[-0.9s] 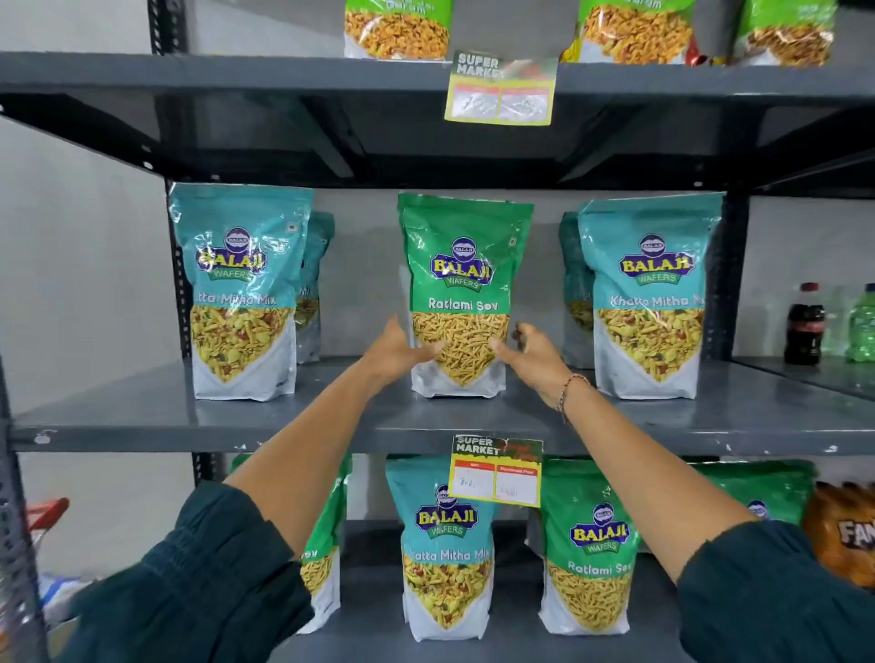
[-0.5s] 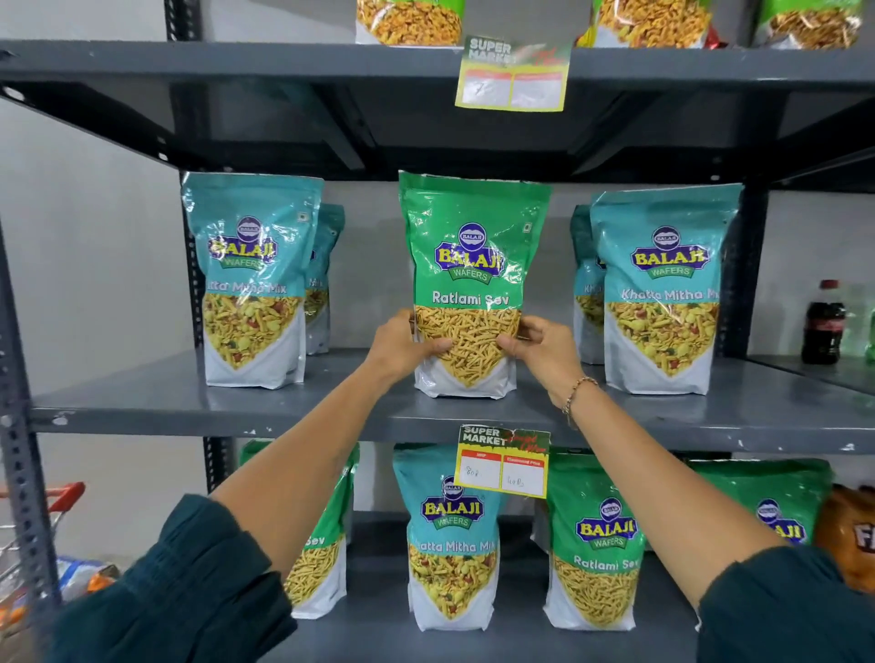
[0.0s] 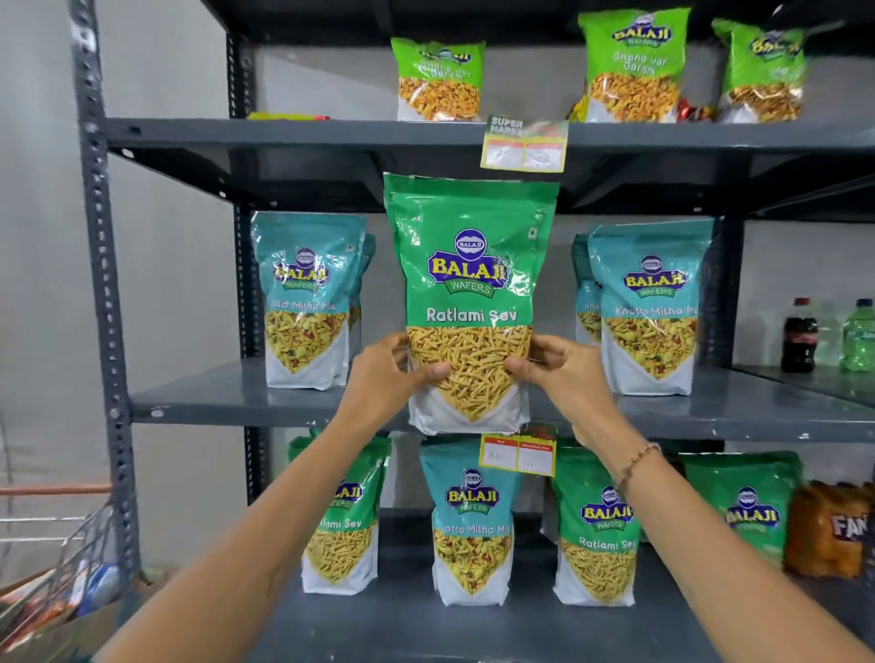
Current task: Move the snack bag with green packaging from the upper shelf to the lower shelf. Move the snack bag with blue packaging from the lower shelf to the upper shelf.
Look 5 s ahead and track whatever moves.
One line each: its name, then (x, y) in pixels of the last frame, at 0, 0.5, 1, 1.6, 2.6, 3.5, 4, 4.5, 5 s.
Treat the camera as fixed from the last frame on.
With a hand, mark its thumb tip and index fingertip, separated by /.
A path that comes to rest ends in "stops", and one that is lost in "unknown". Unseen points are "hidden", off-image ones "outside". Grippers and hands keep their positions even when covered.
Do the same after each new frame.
green Ratlami Sev snack bag: (469, 303) (405, 458) (372, 547) (367, 536) stops
blue Khatta Mitha Mix snack bag: (472, 521) (472, 521) (472, 521) (472, 521) (480, 521) (536, 496) (505, 290) (490, 295) (487, 307)
left hand: (454, 369)/(423, 341) (384, 546)/(355, 505) (359, 615)/(331, 584) (352, 597)/(320, 566) (459, 575)/(446, 550) (483, 602)/(474, 557) (465, 374)/(453, 350) (467, 351)/(460, 338) (467, 356)/(462, 347)
right hand: (504, 361)/(517, 331) (439, 536)/(453, 504) (401, 608)/(417, 586) (389, 589)/(404, 569) (502, 580)/(518, 574) (559, 610)/(585, 588) (535, 372)/(558, 360) (514, 348)/(525, 337) (512, 356)/(522, 345)

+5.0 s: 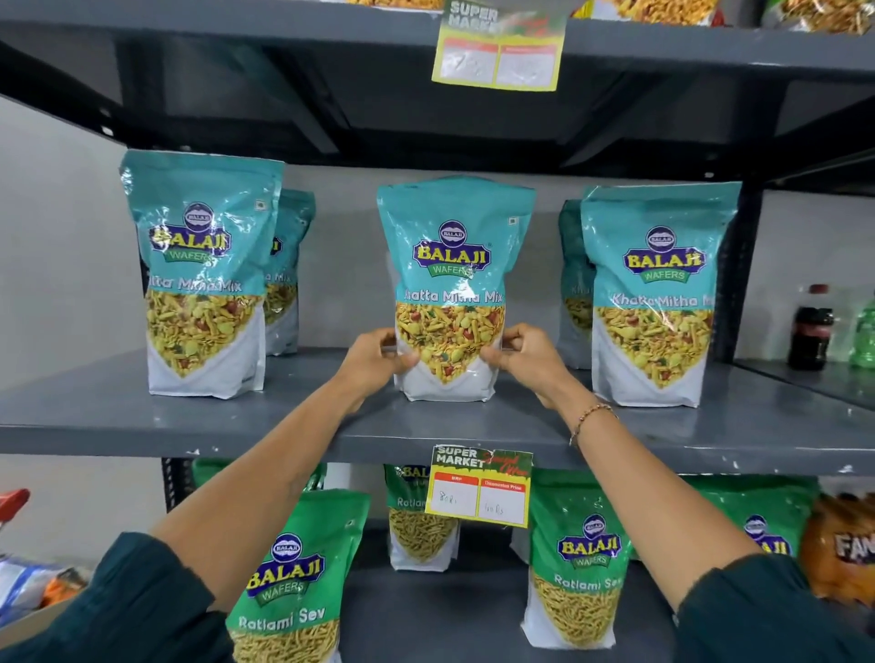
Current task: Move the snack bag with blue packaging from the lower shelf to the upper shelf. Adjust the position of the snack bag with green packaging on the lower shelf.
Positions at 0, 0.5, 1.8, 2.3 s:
green Ratlami Sev snack bag: (288, 585) (288, 585) (378, 563) (426, 543)
blue Khatta Mitha Mix snack bag: (451, 290) (449, 350) stops
left hand: (420, 355)/(415, 342) (379, 345)/(387, 340) (346, 647)/(319, 620) (401, 613)/(381, 592)
right hand: (479, 355)/(492, 340) (509, 344)/(510, 344) (408, 642)/(414, 618) (456, 612)/(462, 598)

